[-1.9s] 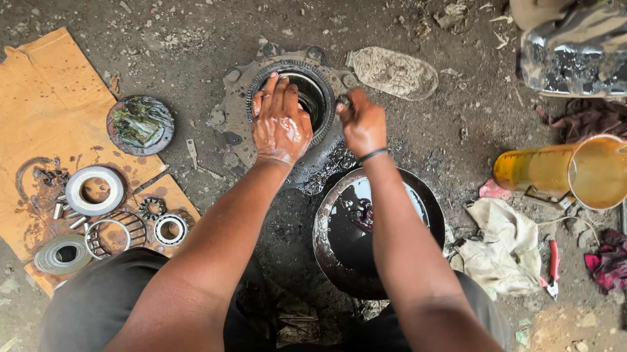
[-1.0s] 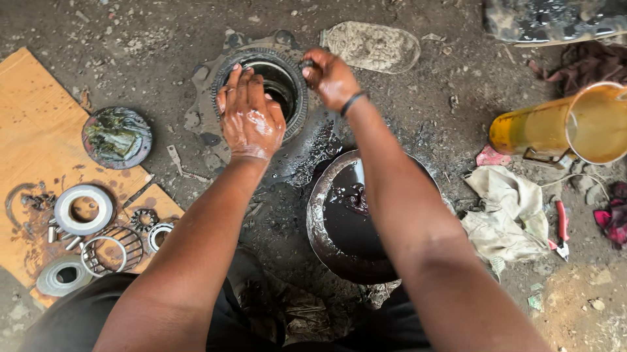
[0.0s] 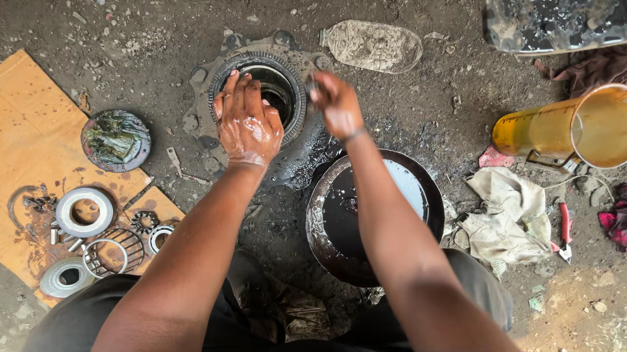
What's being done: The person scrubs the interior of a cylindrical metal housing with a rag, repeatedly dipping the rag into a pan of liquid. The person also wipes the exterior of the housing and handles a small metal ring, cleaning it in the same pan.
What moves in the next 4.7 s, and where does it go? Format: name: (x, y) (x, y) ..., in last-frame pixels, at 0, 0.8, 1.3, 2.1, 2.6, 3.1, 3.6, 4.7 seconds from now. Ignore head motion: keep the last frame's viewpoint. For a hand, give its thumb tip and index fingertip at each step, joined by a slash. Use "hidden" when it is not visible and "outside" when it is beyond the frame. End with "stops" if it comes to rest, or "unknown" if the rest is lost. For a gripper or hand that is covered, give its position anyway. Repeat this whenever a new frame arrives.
small dark metal scraper: (312, 86) (274, 156) (301, 146) (262, 159) (249, 152) (208, 111) (240, 141) (256, 152)
left hand: (263, 104)/(255, 82) (261, 101)/(250, 78) (293, 146)/(288, 151) (264, 164)/(259, 161) (256, 160)/(248, 161) (209, 118)/(208, 114) (248, 160)/(238, 150) (262, 157)/(256, 155)
right hand: (311, 97)/(309, 81) (275, 157)/(282, 147) (295, 153)/(304, 148) (262, 64)/(284, 41) (261, 68)/(280, 44) (261, 68)/(285, 43) (261, 64)/(283, 40) (264, 66)/(281, 45)

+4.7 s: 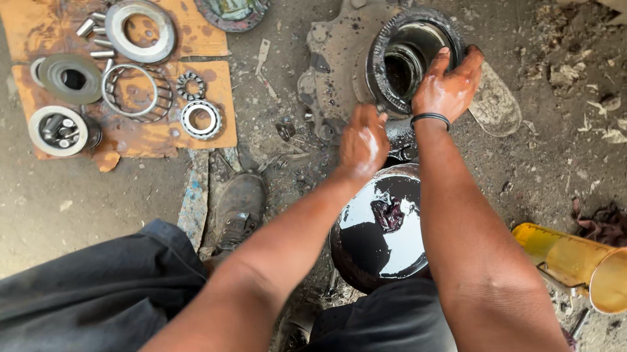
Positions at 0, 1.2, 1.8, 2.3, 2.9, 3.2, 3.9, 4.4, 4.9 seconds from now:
small dark metal scraper: (380, 110) (372, 102) hidden hidden (397, 113) (404, 111) (378, 105) (398, 116) (409, 116)
left hand: (381, 117)/(377, 112) (380, 110)/(372, 112) (401, 120)/(394, 124) (423, 142)/(416, 141) (396, 118)/(389, 118) (407, 119)/(396, 119) (380, 114)/(371, 105) (393, 121)/(390, 117) (406, 130)/(400, 124)
right hand: (446, 49)/(470, 46) (457, 46)/(477, 37) (468, 49)/(488, 46) (438, 45)/(456, 44) (451, 41)/(471, 37) (448, 40)/(469, 37) (449, 41)/(473, 41) (449, 41)/(472, 43) (442, 40)/(472, 40)

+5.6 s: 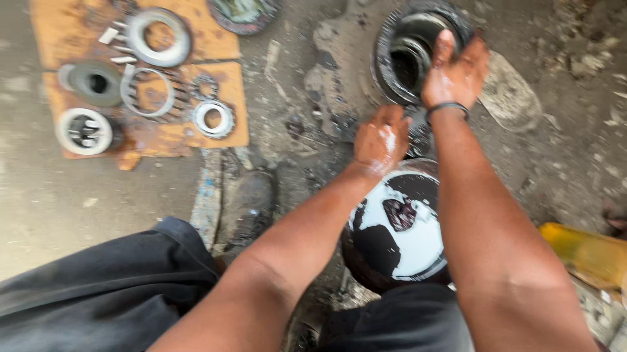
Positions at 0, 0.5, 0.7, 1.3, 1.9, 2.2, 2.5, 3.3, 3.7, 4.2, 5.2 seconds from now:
small dark metal scraper: (400, 109) (390, 106) (385, 104) (377, 31) (389, 30) (395, 30) (397, 46) (401, 84) (399, 81) (405, 79) (445, 73)
left hand: (410, 124)/(400, 121) (405, 126)/(401, 127) (378, 118)/(374, 115) (368, 34)/(368, 17) (367, 55)/(371, 43) (380, 36)/(383, 22) (375, 51)/(382, 37) (376, 72)/(399, 54) (387, 57)/(400, 51) (400, 58)/(409, 55) (439, 61)/(450, 48)
right hand: (451, 37)/(479, 42) (424, 26)/(460, 29) (442, 36)/(476, 36) (439, 45)/(476, 43) (440, 49)/(474, 49) (442, 50)/(476, 50) (441, 61)/(474, 55) (424, 82)/(452, 76) (424, 84)/(450, 79) (425, 87)/(455, 80) (428, 79)/(463, 71)

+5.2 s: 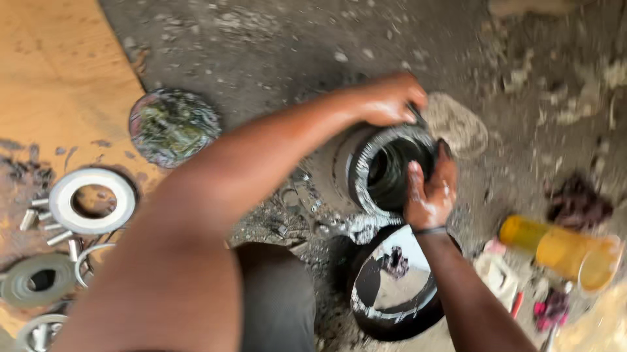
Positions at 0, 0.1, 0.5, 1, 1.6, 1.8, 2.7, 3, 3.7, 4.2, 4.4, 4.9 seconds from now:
small dark metal scraper: (416, 112) (400, 107) (430, 133) (408, 123) (373, 109) (362, 105) (351, 212) (394, 238) (507, 175) stops
dark purple rag: (395, 262) (395, 262) (395, 262) (395, 262) (395, 262) (395, 262) (395, 262) (395, 262) (411, 231) (432, 251) (426, 237) (418, 231)
left hand: (414, 124)/(422, 107) (396, 118)/(406, 103) (427, 131)/(435, 127) (423, 123)/(424, 112) (389, 125)/(391, 110) (372, 115)/(371, 97) (365, 227)/(362, 222) (402, 264)/(403, 249) (410, 249)/(411, 236) (445, 231)/(422, 234) (430, 221)/(413, 215) (412, 212)/(410, 218)
right hand: (413, 161)/(445, 141) (419, 161)/(457, 141) (409, 163)/(464, 142) (434, 172)/(469, 153) (433, 151)/(436, 148) (463, 170)/(510, 152) (445, 162)/(485, 139) (458, 224)/(476, 212) (403, 254)/(408, 243) (439, 243)/(427, 234) (429, 237)/(425, 230) (436, 223)/(431, 217)

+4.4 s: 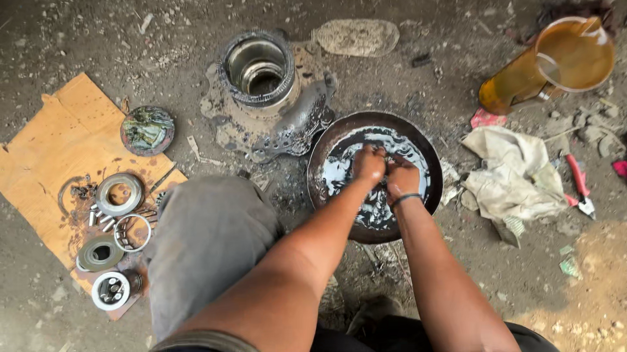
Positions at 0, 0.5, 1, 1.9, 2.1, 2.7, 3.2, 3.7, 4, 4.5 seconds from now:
dark purple rag: (386, 162) (378, 161) (385, 157) (399, 137) (411, 123) (352, 131) (293, 80) (303, 77) (297, 75) (281, 104)
left hand: (382, 146)/(373, 152) (373, 150)/(381, 158) (385, 143)/(390, 154) (393, 122)/(393, 136) (405, 110)/(405, 131) (346, 83)/(337, 70) (275, 46)/(261, 27) (278, 56)/(265, 38) (274, 61)/(263, 45) (266, 59)/(259, 45)
right hand: (390, 162)/(387, 158) (382, 144)/(380, 142) (384, 153)/(378, 144) (402, 130)/(401, 138) (421, 114)/(416, 128) (355, 128)/(353, 126) (297, 83)/(296, 78) (302, 84)/(303, 78) (308, 73)/(310, 64) (289, 105)/(290, 104)

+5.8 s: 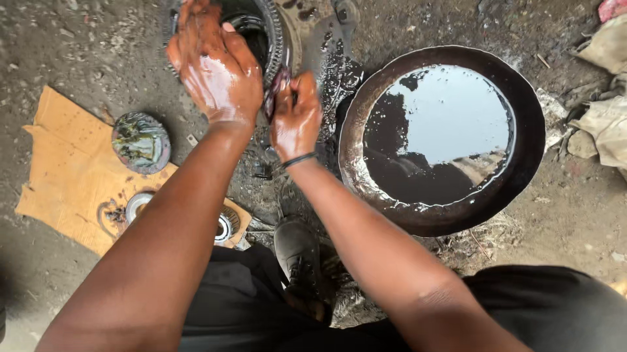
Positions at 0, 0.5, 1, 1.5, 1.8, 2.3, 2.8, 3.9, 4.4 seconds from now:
dark purple rag: (279, 90) (285, 33) (277, 18) (269, 15) (285, 48) (312, 101) (331, 81) (317, 83) (242, 74)
left hand: (226, 29)/(216, 7) (224, 30)/(218, 13) (223, 30)/(215, 12) (221, 25)/(212, 4) (222, 26)/(212, 3) (302, 113)/(289, 112) (334, 81)/(322, 80) (288, 73)/(276, 71) (248, 77)/(237, 78)
right hand: (290, 89)/(293, 92) (293, 30)/(295, 36) (300, 2)/(298, 12) outside/(313, 3) (260, 112)/(263, 110) (326, 102)/(320, 93) (411, 89)/(404, 89) (405, 97)/(396, 101) (395, 96)/(386, 99)

